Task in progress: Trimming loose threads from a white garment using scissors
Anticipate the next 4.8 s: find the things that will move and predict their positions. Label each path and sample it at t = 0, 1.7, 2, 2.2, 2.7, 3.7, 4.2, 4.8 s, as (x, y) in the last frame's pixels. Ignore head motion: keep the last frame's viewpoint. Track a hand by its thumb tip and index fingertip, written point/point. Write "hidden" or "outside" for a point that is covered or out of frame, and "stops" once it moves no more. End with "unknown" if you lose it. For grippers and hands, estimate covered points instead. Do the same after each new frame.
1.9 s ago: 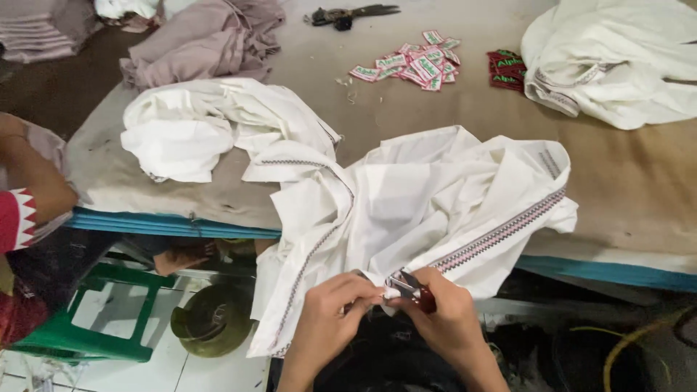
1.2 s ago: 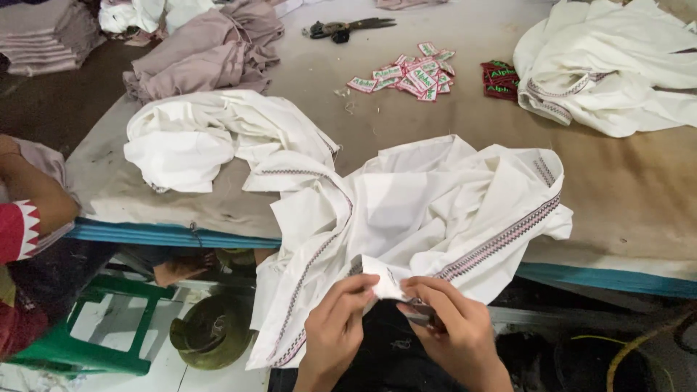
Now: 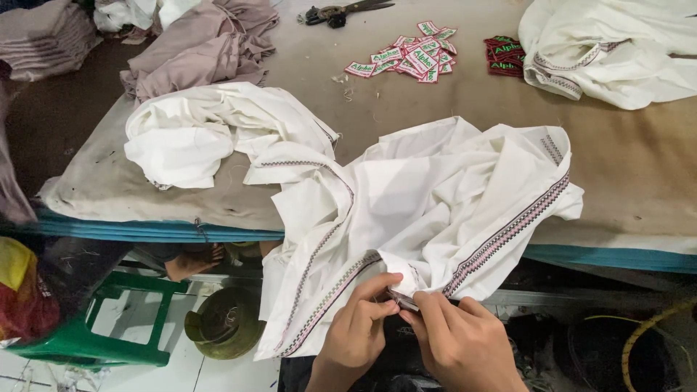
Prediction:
white garment with embroidered trim: (412, 216) (410, 217) (409, 213) (402, 218) (397, 217) (411, 215) stops
small red-handled thread snips: (407, 302) (468, 290) (476, 282) (473, 285) (466, 296) (414, 287) (416, 291) (409, 295)
left hand: (387, 306)/(387, 310) (258, 254)/(225, 242) (76, 333)/(4, 352) (87, 326)/(35, 330) (385, 296)/(372, 248) (386, 287)/(390, 270) (386, 288)/(391, 274) (389, 292)/(394, 282)
right hand: (406, 310)/(422, 310) (439, 280)/(436, 287) (449, 276)/(446, 282) (446, 277)/(443, 284) (438, 286)/(436, 290) (408, 299)/(418, 286) (408, 305)/(421, 292) (410, 305)/(413, 300)

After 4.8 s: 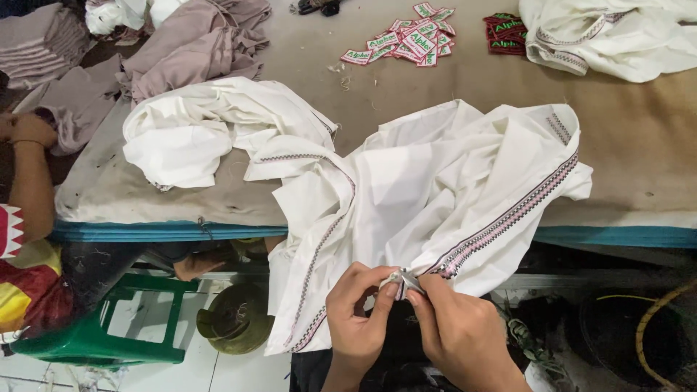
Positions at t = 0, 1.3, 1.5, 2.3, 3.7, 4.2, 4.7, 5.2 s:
white garment with embroidered trim: (414, 203) (419, 202) (419, 203) (418, 205) (407, 195) (405, 196) (371, 193) (349, 161)
small red-handled thread snips: (414, 284) (444, 280) (449, 280) (449, 287) (512, 263) (472, 273) (512, 196) (474, 216)
left hand: (394, 282)/(398, 272) (381, 299)/(391, 292) (369, 285)/(376, 291) (353, 287)/(368, 300) (353, 238)/(372, 243) (341, 226)/(358, 228) (267, 127)/(282, 136) (182, 56)/(189, 55)
right hand: (415, 294)/(419, 289) (418, 304)/(428, 308) (430, 295)/(446, 284) (434, 285)/(442, 266) (480, 240)/(483, 237) (434, 272)/(444, 253) (521, 195)/(505, 186) (471, 220)/(470, 198)

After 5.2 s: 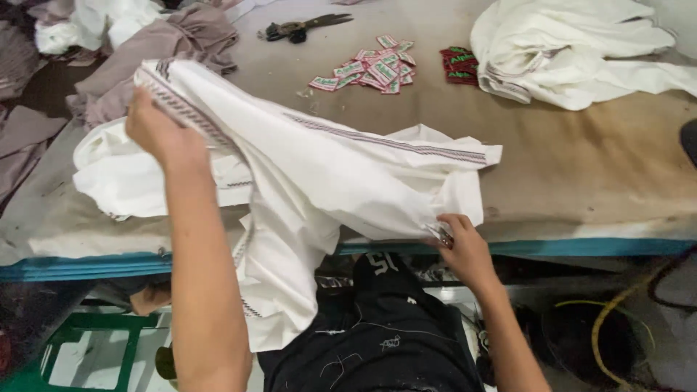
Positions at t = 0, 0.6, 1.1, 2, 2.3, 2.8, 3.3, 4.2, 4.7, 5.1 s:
white garment with embroidered trim: (321, 185) (324, 202) (301, 212) (317, 209) (323, 202) (340, 210) (347, 210) (350, 213) (352, 210) (351, 207)
small red-handled thread snips: (442, 234) (446, 241) (430, 267) (489, 151) (401, 271) (496, 261) (506, 268) (516, 284) (531, 278) (527, 283)
left hand: (147, 83)/(154, 82) (386, 255)/(380, 244) (385, 258)/(392, 245) (283, 248)/(313, 229) (338, 196)/(322, 181) (407, 235)/(411, 233) (467, 310)/(465, 252) (440, 236)/(449, 239) (322, 334)/(327, 349) (259, 368)/(264, 342)
right hand: (440, 238)/(438, 216) (445, 245)/(444, 231) (405, 256)/(406, 249) (473, 161)/(482, 140) (382, 281)/(376, 261) (470, 254)/(462, 260) (482, 255)/(486, 282) (482, 258)/(477, 264) (500, 251)/(493, 258) (495, 259)/(489, 265)

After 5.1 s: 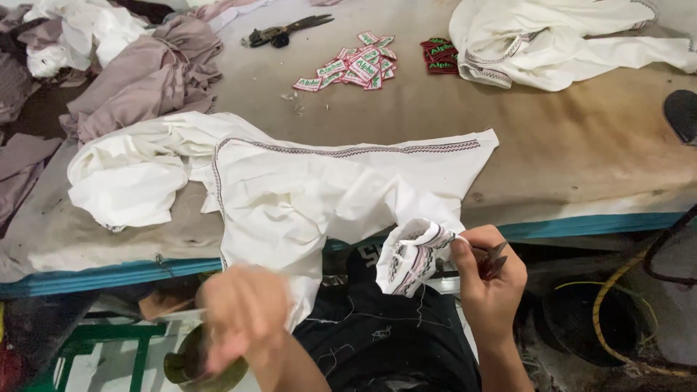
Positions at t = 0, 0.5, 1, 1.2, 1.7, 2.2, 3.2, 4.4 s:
small red-handled thread snips: (492, 262) (496, 271) (487, 274) (474, 257) (454, 248) (455, 254) (448, 259) (503, 277)
left hand: (229, 356)/(236, 333) (403, 249)/(412, 244) (400, 223)/(399, 232) (394, 218)/(396, 230) (421, 245)/(421, 254) (434, 257)/(432, 265) (441, 269)/(433, 276) (195, 254)/(186, 246)
right hand: (460, 242)/(457, 248) (461, 244)/(462, 250) (458, 242)/(463, 242) (462, 253)/(487, 226) (454, 255)/(466, 247) (461, 255)/(465, 258) (456, 260)/(456, 252) (475, 246)/(475, 269)

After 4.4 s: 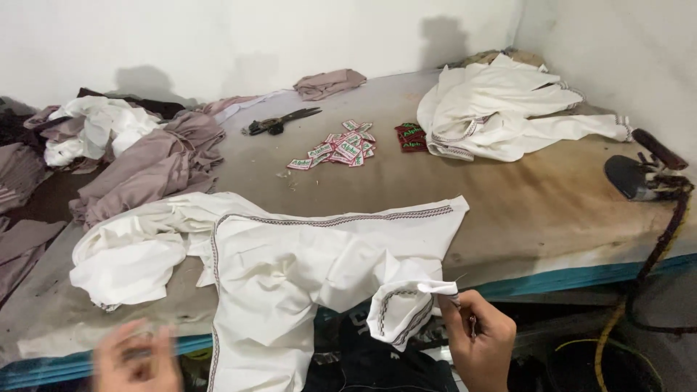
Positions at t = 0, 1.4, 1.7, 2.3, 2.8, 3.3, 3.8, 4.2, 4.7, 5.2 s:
small red-handled thread snips: (472, 324) (528, 347) (540, 344) (559, 371) (487, 312) (467, 320) (462, 323) (470, 318) (458, 325) (449, 353)
left hand: (193, 320)/(185, 313) (387, 275)/(382, 288) (393, 298)/(391, 290) (437, 305)/(433, 306) (406, 295)/(395, 263) (398, 319)/(401, 286) (395, 331)/(410, 296) (392, 327)/(410, 295) (419, 325)/(420, 306) (419, 307)/(415, 303)
right hand: (444, 297)/(448, 319) (485, 335)/(478, 334) (504, 335)/(494, 338) (512, 370)/(500, 372) (493, 315)/(494, 286) (435, 300)/(434, 282) (425, 304)/(425, 307) (430, 305)/(434, 317) (429, 303)/(428, 313) (428, 318)/(426, 318)

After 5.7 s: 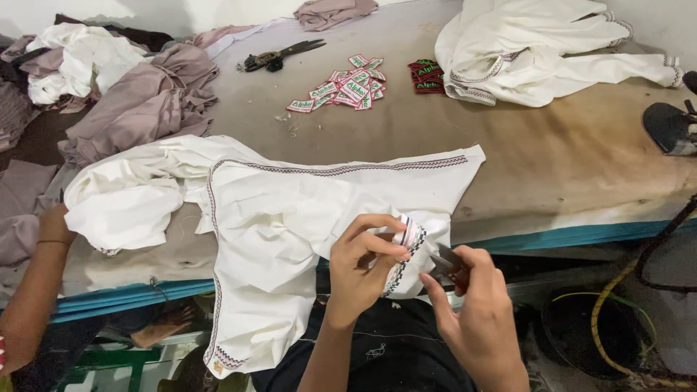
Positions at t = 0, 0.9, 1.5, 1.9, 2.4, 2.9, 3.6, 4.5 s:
small red-handled thread snips: (451, 267) (431, 263) (433, 261) (437, 261) (435, 259) (437, 260) (438, 264) (438, 267)
left hand: (402, 248)/(405, 251) (400, 252)/(398, 258) (402, 255)/(404, 260) (399, 248)/(393, 254) (403, 247)/(398, 252) (402, 247)/(396, 251) (402, 263)/(389, 246) (400, 271)/(396, 239)
right hand: (428, 280)/(450, 260) (434, 272)/(435, 264) (438, 267)/(439, 263) (440, 269)/(442, 265) (441, 267)/(442, 265) (435, 267)/(441, 261) (435, 271)/(439, 265) (444, 268)/(438, 270)

